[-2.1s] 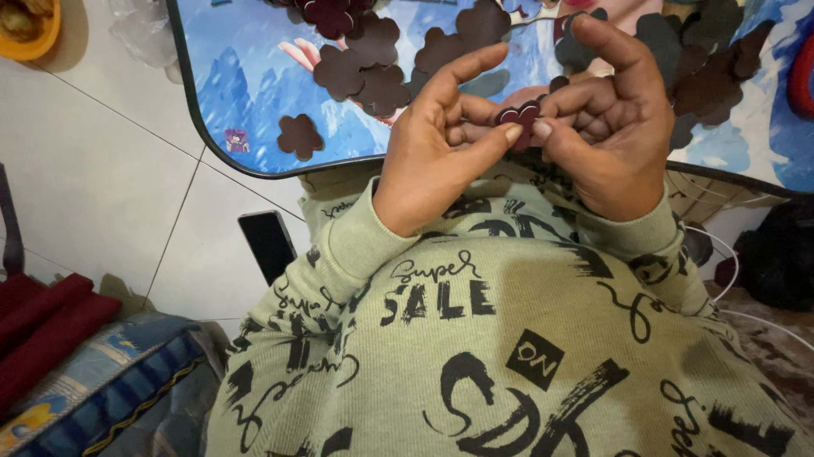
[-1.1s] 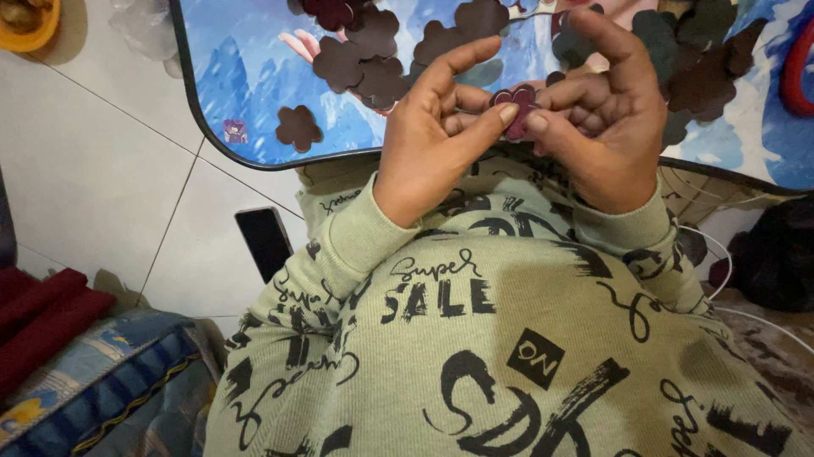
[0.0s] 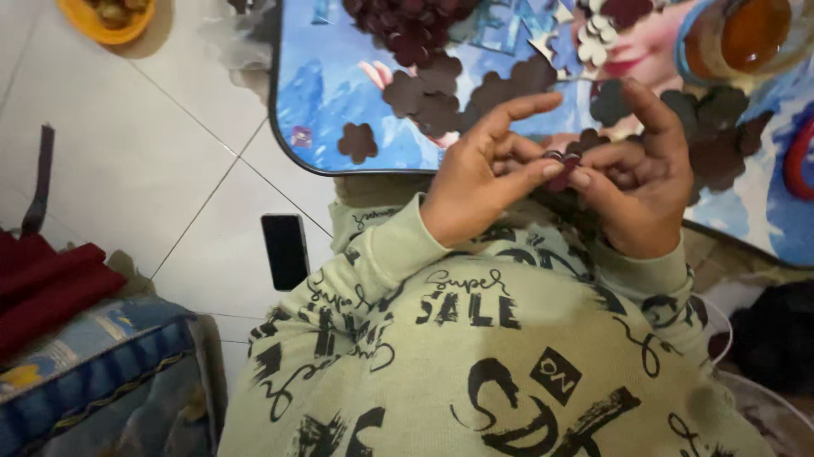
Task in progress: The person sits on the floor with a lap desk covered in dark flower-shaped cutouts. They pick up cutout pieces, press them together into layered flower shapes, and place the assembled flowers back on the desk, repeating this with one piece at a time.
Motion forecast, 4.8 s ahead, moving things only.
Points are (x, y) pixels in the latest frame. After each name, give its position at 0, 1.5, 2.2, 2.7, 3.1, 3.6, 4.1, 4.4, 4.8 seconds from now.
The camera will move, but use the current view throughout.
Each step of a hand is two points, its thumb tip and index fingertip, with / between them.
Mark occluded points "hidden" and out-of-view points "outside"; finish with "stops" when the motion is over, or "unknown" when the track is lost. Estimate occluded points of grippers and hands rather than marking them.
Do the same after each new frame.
maroon flower cutout with cream back: hidden hidden hidden hidden hidden hidden (566, 150) (555, 174) (555, 175)
left hand: (553, 170)/(554, 102) (564, 104)/(581, 76) (604, 73)/(609, 50) (647, 38)/outside (640, 45)/outside (634, 50)/outside (564, 123)/(579, 139) (553, 149)/(570, 158) (548, 153)/(571, 132)
right hand: (581, 177)/(635, 97) (714, 131)/(761, 95) (701, 87)/(759, 59) (716, 98)/(787, 72) (701, 120)/(767, 99) (649, 172)/(695, 146) (604, 196)/(618, 163) (592, 198)/(583, 174) (576, 195)/(562, 171)

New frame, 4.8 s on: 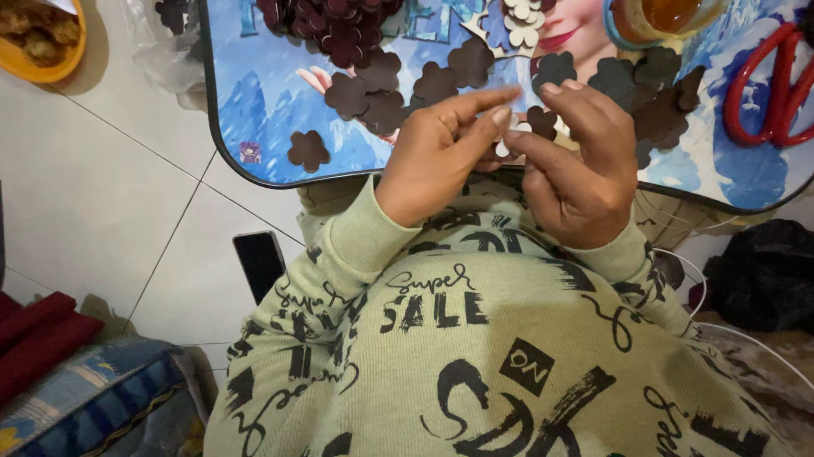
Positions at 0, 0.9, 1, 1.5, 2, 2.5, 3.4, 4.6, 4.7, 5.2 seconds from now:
maroon flower cutout with cream back: (513, 140) (505, 134) (504, 129) (503, 139) (488, 180) (505, 158) (527, 159) (522, 163) (517, 161) (517, 153)
dark brown flower cutout: (471, 61) (471, 61) (471, 61) (471, 61) (471, 61) (471, 61) (491, 103) (509, 150) stops
left hand: (501, 117)/(522, 95) (489, 133)/(482, 56) (485, 129)/(474, 56) (479, 140)/(475, 72) (472, 174)/(478, 140) (452, 93)/(445, 80) (476, 121)/(469, 100) (490, 150)/(498, 133) (493, 152)/(505, 135) (490, 147)/(508, 117)
right hand: (536, 157)/(517, 133) (535, 150)/(517, 127) (533, 152)/(517, 130) (580, 117)/(576, 86) (514, 181)/(541, 140) (523, 160)/(550, 113) (549, 161)/(583, 113) (547, 156)/(565, 99) (543, 156)/(559, 98) (545, 148)/(558, 93)

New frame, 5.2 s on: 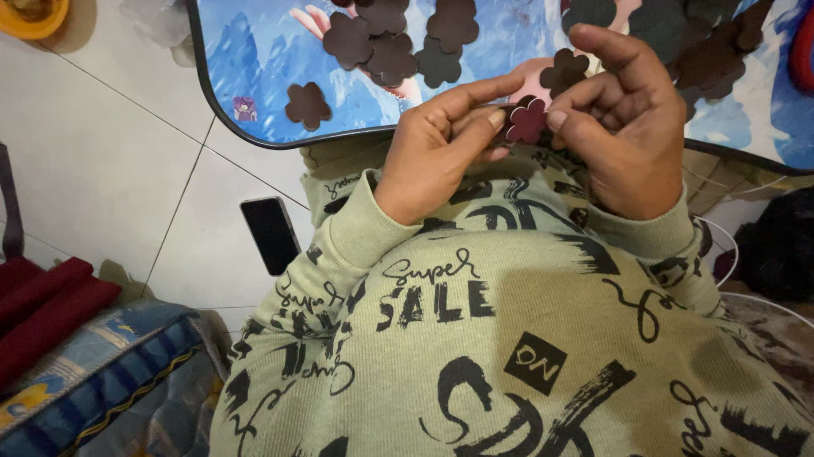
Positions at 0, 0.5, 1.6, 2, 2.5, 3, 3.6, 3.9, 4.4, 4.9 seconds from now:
left hand: (494, 115)/(517, 77) (495, 114)/(518, 73) (505, 127)/(502, 64) (505, 127)/(503, 66) (509, 126)/(508, 76) (511, 133)/(506, 75) (513, 130)/(509, 72) (508, 129)/(505, 70) (512, 137)/(507, 71) (521, 158)/(506, 57)
right hand: (561, 115)/(581, 46) (556, 116)/(582, 39) (559, 110)/(588, 37) (556, 115)/(578, 43) (544, 115)/(576, 40) (543, 113)/(576, 40) (547, 119)/(583, 37) (560, 104)/(586, 39) (545, 130)/(580, 52) (549, 116)/(587, 38)

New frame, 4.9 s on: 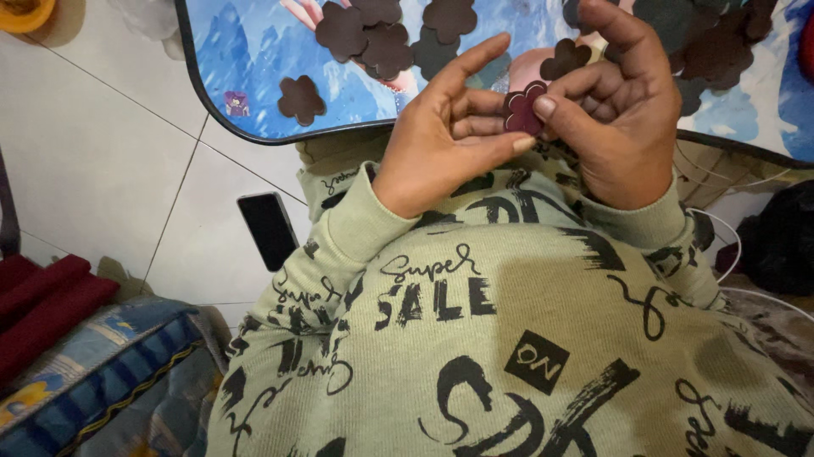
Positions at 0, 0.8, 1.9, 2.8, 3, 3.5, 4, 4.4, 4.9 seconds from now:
maroon flower cutout with cream back: (525, 110) (518, 126) hidden hidden hidden hidden hidden hidden hidden
blue Frozen lap desk: (515, 13) (515, 13) (515, 13) outside outside outside outside outside outside
left hand: (518, 145)/(501, 37) (494, 146)/(484, 33) (150, 13)/outside outside outside (376, 37)/outside (196, 48)/(195, 2) (111, 34)/outside outside
right hand: (548, 100)/(589, 15) (531, 124)/(594, 9) (675, 200)/(731, 68) (784, 145)/outside outside outside (693, 147)/(750, 120) outside (521, 64)/(582, 21)

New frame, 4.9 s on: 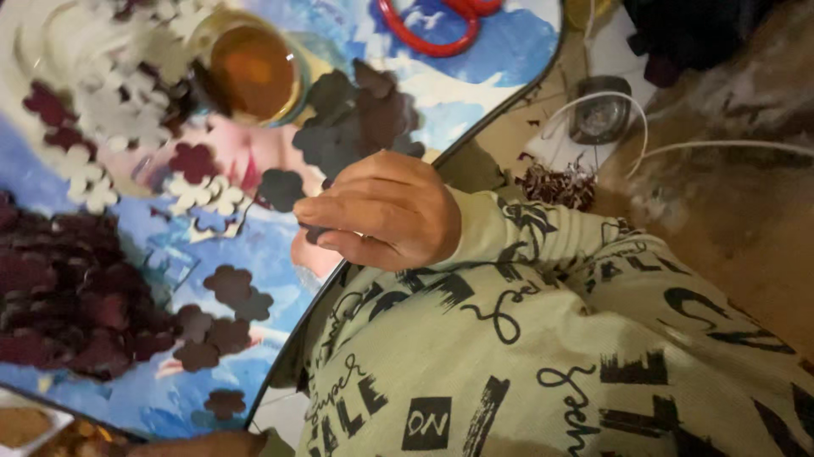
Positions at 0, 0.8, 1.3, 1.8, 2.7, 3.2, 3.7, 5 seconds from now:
maroon flower cutout with cream back: (193, 163) (193, 163) (193, 163) (210, 165) (239, 170) (281, 181) (294, 184) (367, 247)
blue Frozen lap desk: (210, 140) (156, 205) stops
left hand: (130, 415)/(96, 395) (148, 437)/outside (181, 239)/(140, 231) (240, 147)/(195, 135) (218, 180)/(164, 147) (266, 196)/(196, 151) (276, 192)/(205, 154) (338, 244)/(329, 232)
right hand: (326, 237)/(313, 206) (306, 132)/(279, 64) (320, 98)/(269, 27) (283, 113)/(249, 35) (315, 143)/(310, 52) (339, 177)/(301, 174) (342, 178)/(307, 184) (387, 233)/(375, 226)

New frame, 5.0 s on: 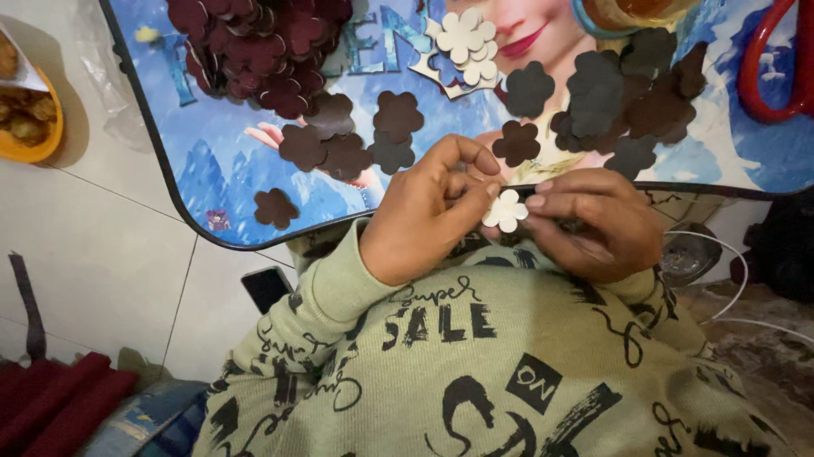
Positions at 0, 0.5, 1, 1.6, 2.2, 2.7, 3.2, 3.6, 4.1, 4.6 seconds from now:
maroon flower cutout with cream back: (506, 211) hidden hidden (708, 127) (588, 168) (566, 163) (555, 159) (554, 157) (542, 156) (545, 157)
dark gray-brown flower cutout: (527, 89) (527, 89) (543, 85) (573, 89) (555, 141) (548, 147) (541, 152) stops
left hand: (495, 188)/(489, 171) (478, 150)/(471, 134) (526, 113)/(532, 99) (540, 103)/(551, 79) (533, 134)/(559, 116) (526, 146)/(556, 112) (522, 152)/(545, 110) (528, 152)/(536, 93) (530, 163)/(523, 87) (534, 161)/(528, 83)

